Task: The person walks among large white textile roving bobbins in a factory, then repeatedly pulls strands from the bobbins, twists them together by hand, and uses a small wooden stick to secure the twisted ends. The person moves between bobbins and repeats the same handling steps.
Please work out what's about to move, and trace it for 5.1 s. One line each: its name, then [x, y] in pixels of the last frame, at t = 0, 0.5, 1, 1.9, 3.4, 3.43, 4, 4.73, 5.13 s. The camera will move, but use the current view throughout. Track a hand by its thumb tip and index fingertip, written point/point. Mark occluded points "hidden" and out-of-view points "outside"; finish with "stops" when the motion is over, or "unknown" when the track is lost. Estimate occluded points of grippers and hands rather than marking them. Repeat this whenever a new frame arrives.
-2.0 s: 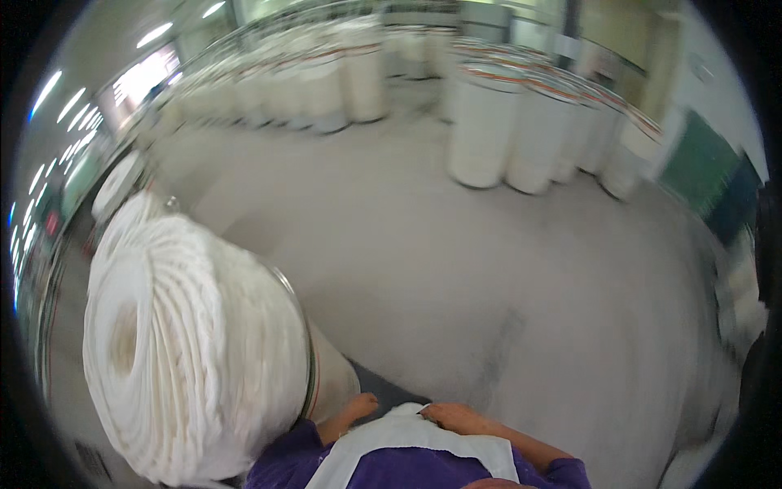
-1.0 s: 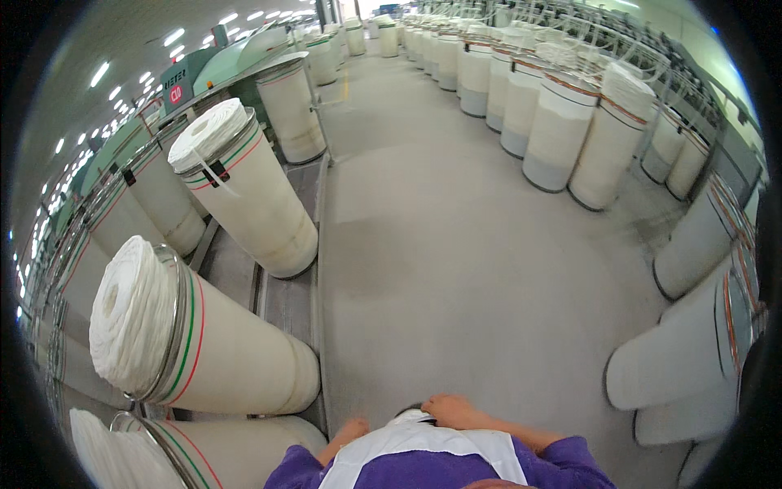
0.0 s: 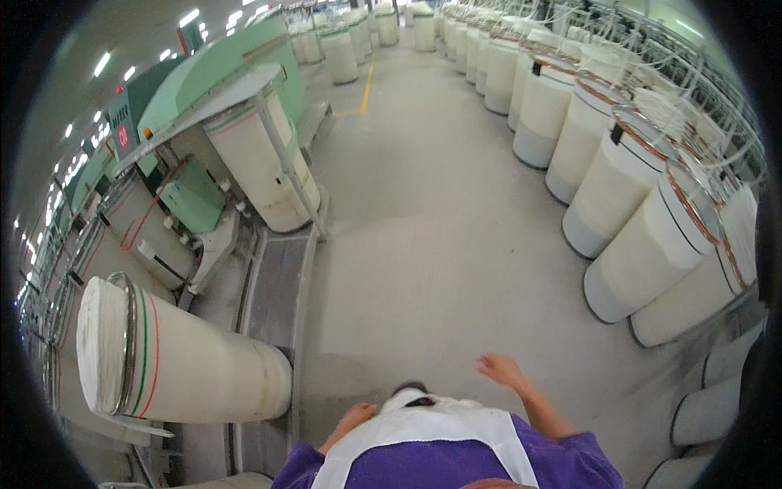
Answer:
left hand: [370, 407]/[369, 410] [355, 280]/[352, 290] [364, 166]/[362, 173] [356, 93]/[356, 97] [348, 15]/[356, 14] [348, 14]/[355, 14] [356, 13]/[357, 12] stops
right hand: [479, 371]/[481, 363] [493, 269]/[495, 272] [460, 173]/[462, 177] [422, 107]/[424, 110] [379, 56]/[379, 57] [379, 56]/[379, 57] [385, 55]/[385, 56] [383, 45]/[383, 46] [383, 39]/[383, 40]

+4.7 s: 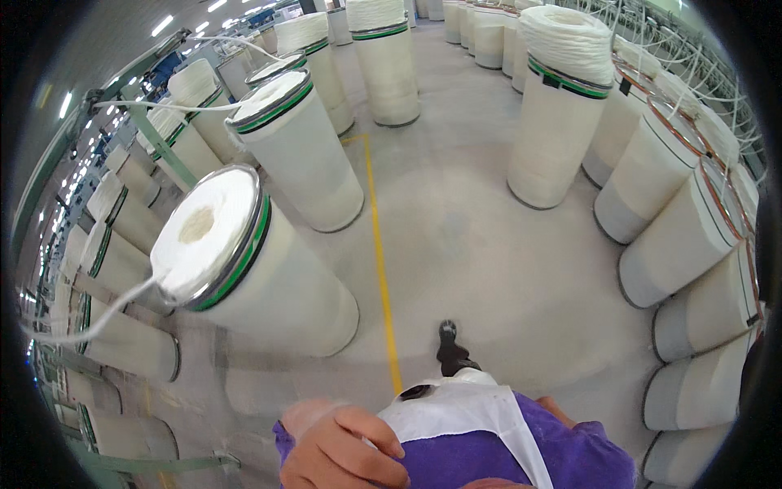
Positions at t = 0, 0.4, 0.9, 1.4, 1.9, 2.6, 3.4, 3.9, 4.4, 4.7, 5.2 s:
white can with green band, low sliver fill: [299, 152] [299, 152] [299, 152] [299, 152] [258, 141] [225, 136] [238, 62] stops
white can with green band and chrome rim: [286, 73] [286, 73] [286, 73] [286, 73] [286, 73] [274, 63] [278, 66] [269, 78] [266, 85] stops
coil of white cotton sliver: [276, 66] [276, 66] [276, 66] [276, 66] [276, 66] [276, 66] [278, 67] [268, 88] [257, 73] [259, 76] [255, 84]
left hand: outside [342, 81]/[339, 96] [325, 30]/[325, 30] [320, 37]/[318, 37] [278, 82]/[275, 80] [215, 117]/[206, 121] [288, 72]/[287, 80] [246, 94]/[243, 95] [269, 81]/[271, 87] [279, 82]/[279, 86] [254, 88]/[250, 87]
right hand: [531, 406]/[532, 407] [496, 254]/[498, 259] [426, 162]/[428, 165] [420, 129]/[421, 131] [328, 84]/[327, 86] [292, 62]/[296, 64] [300, 53]/[302, 55] [279, 68]/[286, 72] [268, 78]/[266, 81] [267, 77]/[266, 78] [283, 69]/[282, 67]

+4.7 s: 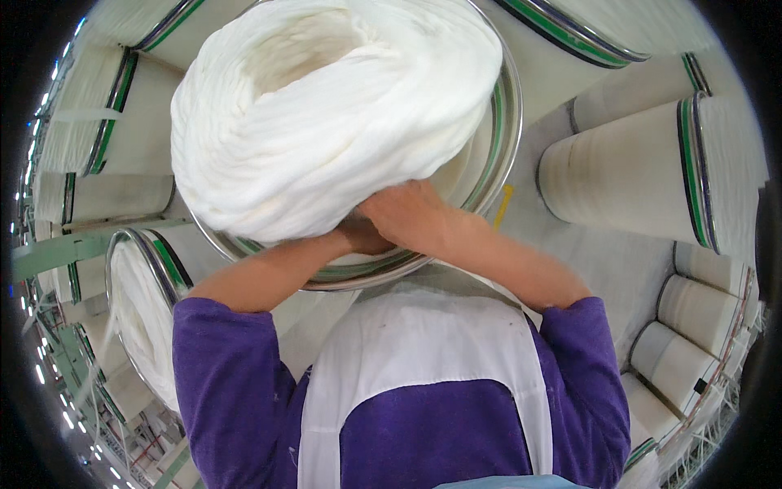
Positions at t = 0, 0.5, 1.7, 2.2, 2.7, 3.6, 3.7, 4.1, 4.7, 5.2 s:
white can with green band and chrome rim: [360, 171] [341, 174] [351, 145] [345, 132] [329, 168] [349, 153] [339, 155] [339, 172] stops
coil of white cotton sliver: [336, 108] [314, 98] [297, 78] [262, 78] [252, 112] [230, 125] [226, 129] [247, 121] [248, 129] [265, 132]
left hand: [412, 230]/[408, 209] [302, 177]/[287, 142] [397, 153]/[380, 143] [344, 104]/[321, 102] [205, 221]/[192, 204] [356, 103]/[347, 113] [352, 95]/[346, 108] [384, 167]/[372, 191] [317, 189]/[314, 186] [325, 187]/[314, 202]
right hand: [369, 210]/[365, 200] [464, 213]/[465, 186] [389, 161]/[380, 147] [465, 114]/[459, 81] [376, 232]/[368, 214] [432, 151]/[419, 141] [441, 147]/[432, 135] [370, 118]/[360, 119] [357, 140]/[344, 118] [442, 144]/[455, 126]

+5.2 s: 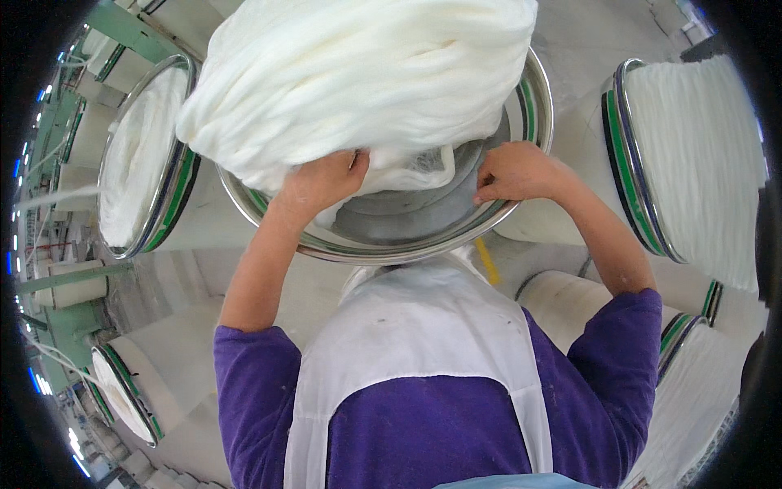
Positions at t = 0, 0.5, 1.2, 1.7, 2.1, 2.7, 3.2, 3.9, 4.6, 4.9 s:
white can with green band and chrome rim: [389, 156] [389, 156] [389, 156] [389, 156] [389, 156] [389, 156] [389, 156] [389, 156] [394, 99] [393, 85]
coil of white cotton sliver: [357, 79] [363, 88] [367, 94] [352, 74] [357, 71] [331, 44] [337, 45] [335, 44] [368, 25] [357, 18]
white sliver strand tail: [434, 171] [428, 218] [433, 217] [453, 206] [461, 207] [534, 188] [485, 144] [575, 244] [452, 59] [452, 59]
left hand: [366, 156]/[348, 160] [373, 153]/[366, 143] [388, 148]/[388, 120] [368, 145]/[366, 140] [363, 134]/[364, 129] [345, 71]/[338, 87] [357, 88]/[345, 99] [353, 96]/[345, 107] [406, 142]/[384, 128] [403, 136]/[378, 124]
right hand: [475, 196]/[494, 191] [452, 217]/[466, 211] [410, 201]/[418, 178] [422, 198]/[427, 176] [389, 162]/[394, 168] [580, 246]/[565, 230] [491, 151]/[489, 129] [678, 262]/[661, 243] [653, 249]/[653, 258] [664, 249]/[672, 253]

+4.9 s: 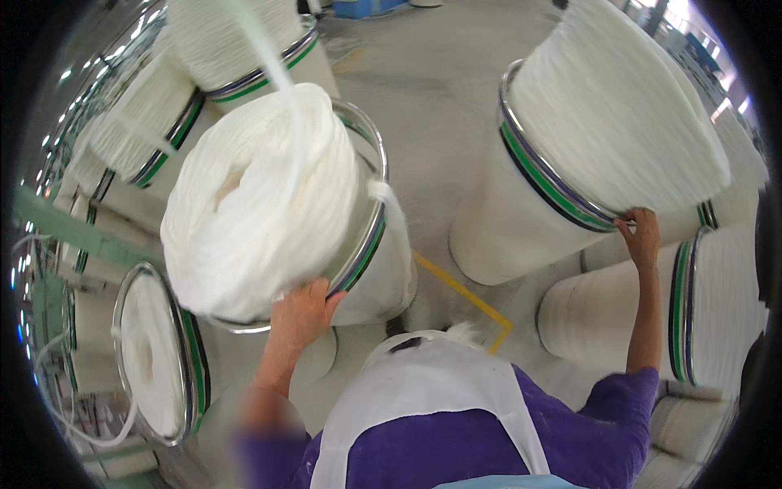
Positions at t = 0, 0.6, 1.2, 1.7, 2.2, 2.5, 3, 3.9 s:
white can with green band and chrome rim: [318, 238] [311, 219] [303, 209] [300, 200] [294, 209] stops
coil of white cotton sliver: [259, 202] [265, 180] [243, 168] [249, 176] stops
green-banded can heaped with sliver: [580, 159] [578, 163] [510, 111] [494, 81] [509, 55] [492, 39] [470, 31] [500, 107]
white sliver strand end: hidden hidden hidden hidden hidden hidden outside [479, 119]
left hand: [338, 293]/[316, 291] [310, 275]/[292, 267] [284, 245]/[267, 245] [332, 215]/[320, 186] [481, 85]/[482, 60] [476, 124]/[476, 104] [475, 121]/[479, 98] [422, 293]/[416, 288]
right hand: [621, 222]/[630, 218] [587, 213]/[604, 219] [425, 129]/[428, 111] [438, 162]/[425, 133] [591, 53]/[581, 44] outside outside outside

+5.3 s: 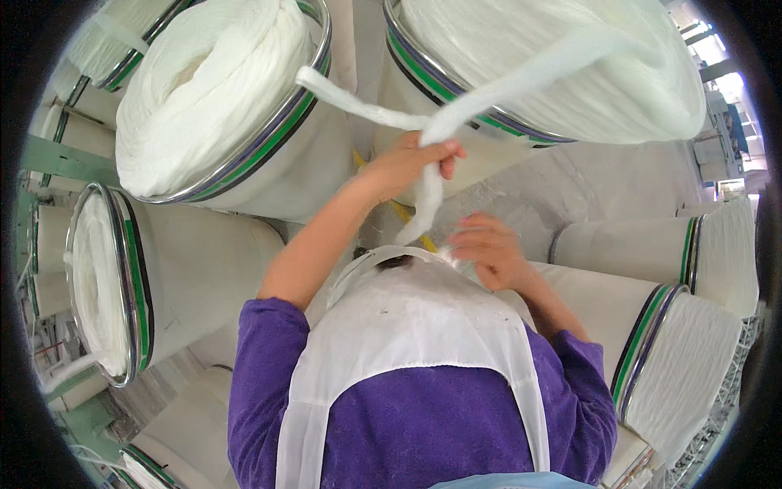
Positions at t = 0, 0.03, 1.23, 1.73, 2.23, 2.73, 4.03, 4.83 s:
white sliver strand tail: [364, 108] [366, 109] [335, 169] [341, 166] [343, 167] [343, 167] [339, 129] [337, 119]
white sliver strand end: [477, 104] [480, 98] [502, 134] [502, 134] [502, 134] [519, 118] [530, 159] [590, 153]
left hand: [455, 148]/[457, 157] [455, 146]/[457, 156] [342, 207]/[357, 200] [354, 232]/[358, 227] [354, 233]/[361, 232] [356, 221]/[367, 219] [383, 155]/[370, 117] [375, 148]/[375, 102]
right hand: [455, 265]/[441, 247] [460, 256]/[450, 232] [448, 256]/[449, 254] [439, 266]/[434, 261] [443, 267]/[443, 263] [467, 170]/[473, 168] [400, 186]/[413, 187] [372, 263]/[374, 261]

